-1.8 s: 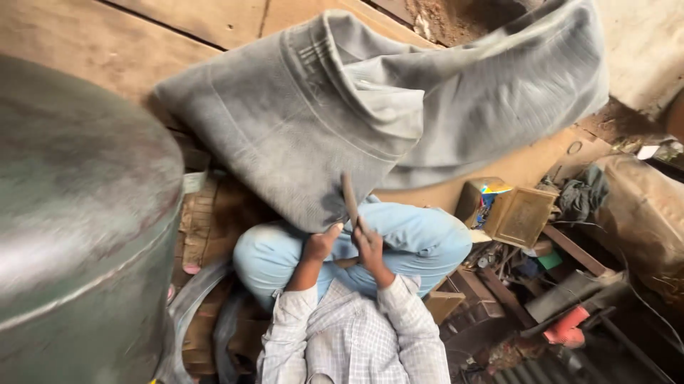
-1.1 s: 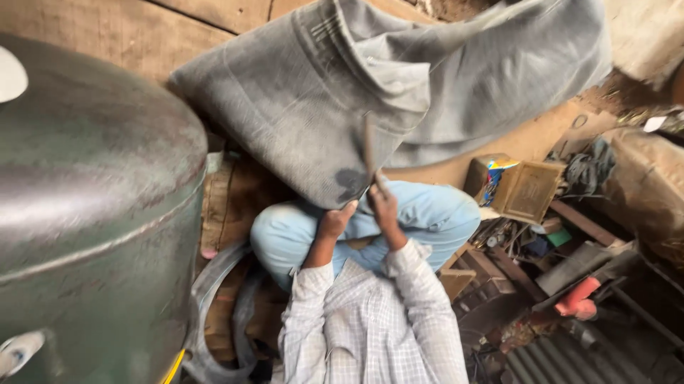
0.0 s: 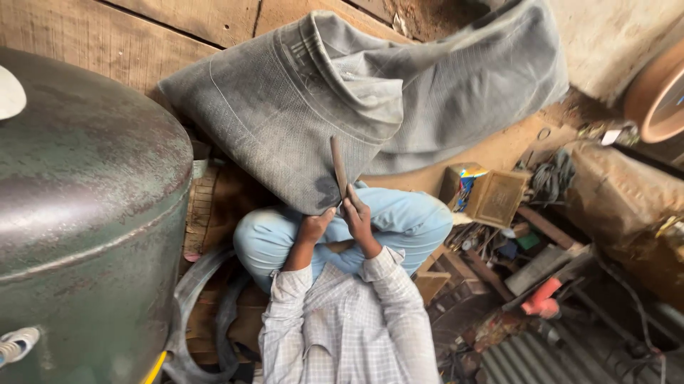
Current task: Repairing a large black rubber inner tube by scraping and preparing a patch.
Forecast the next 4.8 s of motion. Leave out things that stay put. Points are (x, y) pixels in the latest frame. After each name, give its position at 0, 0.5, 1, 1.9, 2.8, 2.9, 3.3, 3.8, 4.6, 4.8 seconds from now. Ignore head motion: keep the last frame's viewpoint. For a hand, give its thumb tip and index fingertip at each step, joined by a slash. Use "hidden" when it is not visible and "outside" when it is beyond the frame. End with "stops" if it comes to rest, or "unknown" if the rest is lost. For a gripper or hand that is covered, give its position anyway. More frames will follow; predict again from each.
long metal hand file: (340, 171) (338, 187) (338, 205) (346, 185) (331, 195) (329, 173) (340, 213) (343, 218) (321, 192) (331, 187)
right hand: (346, 200)/(347, 184) (345, 211)/(345, 195) (346, 226)/(346, 211) (356, 208)/(356, 194) (341, 216)/(341, 201) (340, 201)/(341, 185) (350, 233)/(349, 219) (354, 233)/(353, 220) (335, 214)/(334, 199) (346, 209)/(344, 194)

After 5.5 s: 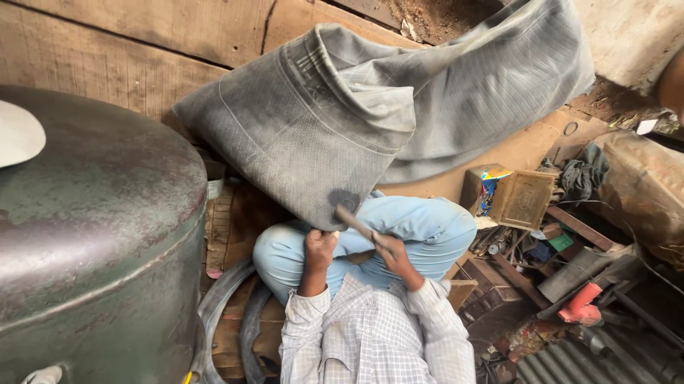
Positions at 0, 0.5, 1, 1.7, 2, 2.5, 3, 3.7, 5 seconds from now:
long metal hand file: (358, 226) (356, 201) (342, 200) (354, 204) (353, 220) (372, 229) (373, 231) (366, 219) (363, 182)
large gray-black rubber inner tube: (371, 114) (379, 111) (381, 120) (383, 117) (386, 116) stops
left hand: (338, 232)/(336, 219) (346, 225)/(345, 216) (345, 231)/(346, 223) (348, 231)/(349, 218) (348, 227)/(350, 217) (360, 225)/(357, 209) (360, 226)/(358, 207) (361, 223)/(360, 208) (360, 219)/(361, 207)
right hand: (377, 244)/(372, 231) (378, 224)/(376, 211) (363, 225)/(361, 210) (377, 228)/(374, 213) (373, 239)/(369, 225) (385, 246)/(384, 233) (388, 246)/(386, 233) (378, 241)/(375, 227) (376, 214)/(375, 197)

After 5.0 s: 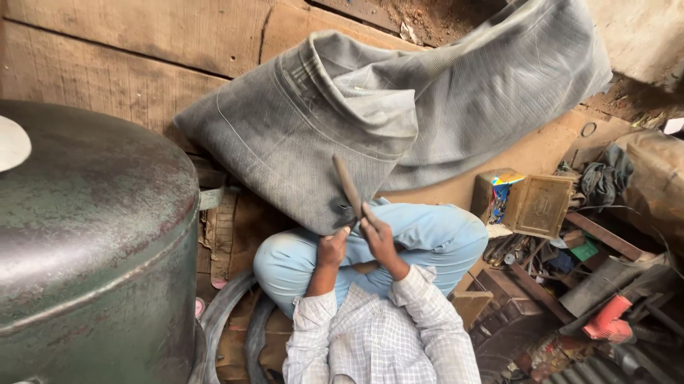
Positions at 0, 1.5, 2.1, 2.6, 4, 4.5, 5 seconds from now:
long metal hand file: (349, 189) (341, 176) (341, 180) (343, 187) (355, 224) (358, 208) (361, 193)
left hand: (347, 228)/(349, 216) (329, 224)/(330, 198) (325, 217)/(333, 202) (326, 216)/(336, 202) (341, 228)/(340, 210) (340, 226)/(343, 216) (342, 225)/(344, 221)
right hand: (364, 222)/(363, 205) (362, 210)/(360, 192) (361, 213)/(357, 196) (358, 220)/(358, 201) (372, 251)/(370, 233) (371, 240)/(371, 223) (369, 230)/(371, 211)

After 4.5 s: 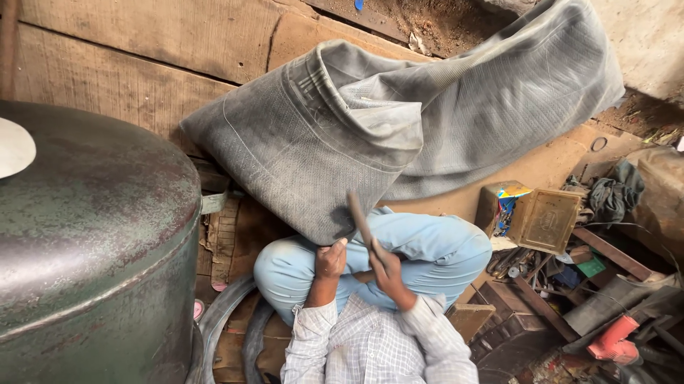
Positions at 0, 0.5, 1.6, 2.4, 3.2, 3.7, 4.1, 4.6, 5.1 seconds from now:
long metal hand file: (361, 222) (364, 207) (363, 218) (352, 232) (371, 192) (371, 193) (363, 209) (318, 196) (318, 192)
left hand: (342, 239)/(345, 229) (344, 238)/(346, 234) (346, 241)/(350, 237) (344, 241)/(347, 237) (315, 238)/(322, 207) (314, 241)/(319, 207) (330, 229)/(327, 210) (327, 226)/(332, 213) (306, 235)/(317, 203)
right hand: (373, 254)/(374, 237) (371, 245)/(373, 226) (377, 248)/(378, 229) (362, 260)/(363, 243) (384, 214)/(381, 213) (387, 215)/(383, 204) (392, 229)/(390, 213) (354, 221)/(347, 205) (354, 222)/(346, 205)

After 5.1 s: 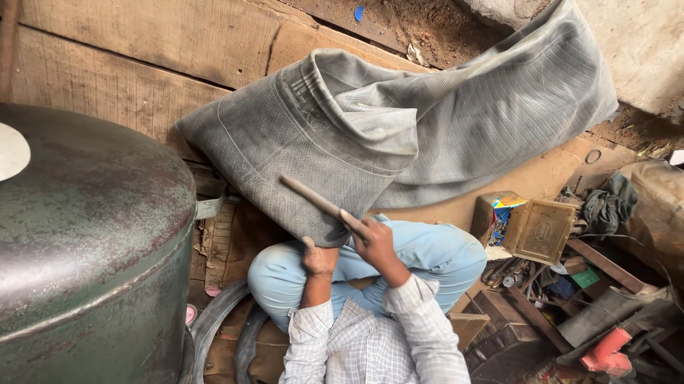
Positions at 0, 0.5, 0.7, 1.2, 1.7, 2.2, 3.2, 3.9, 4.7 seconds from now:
long metal hand file: (316, 199) (337, 218) (325, 190) (321, 190) (327, 205) (361, 225) (369, 214) (440, 177) (437, 154)
left hand: (304, 242)/(316, 210) (301, 238)/(316, 210) (301, 238)/(319, 210) (304, 235)/(322, 210) (306, 249)/(321, 210) (307, 246)/(322, 208) (311, 249)/(326, 210) (308, 235)/(318, 205) (428, 308)/(461, 309)
right hand: (352, 229)/(345, 213) (368, 240)/(363, 228) (355, 221)/(350, 204) (352, 219)/(347, 203) (358, 229)/(353, 215) (388, 247)/(384, 232) (398, 240)/(392, 224) (427, 218)/(434, 201) (419, 304)/(418, 282)

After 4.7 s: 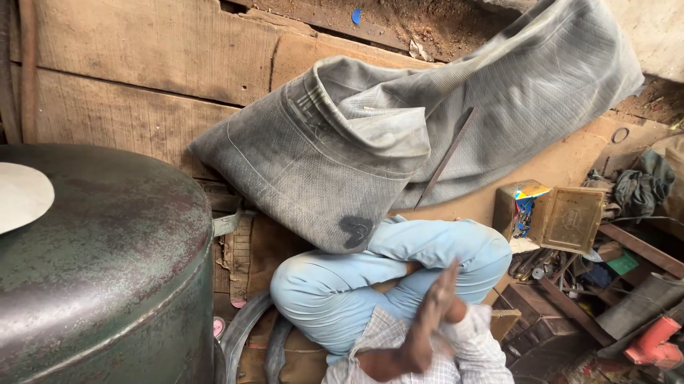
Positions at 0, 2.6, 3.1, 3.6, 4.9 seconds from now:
right hand: (438, 309)/(436, 288) (447, 216)/(445, 207) (455, 222)/(453, 212) (564, 252)/(565, 243) (536, 233)/(537, 230)

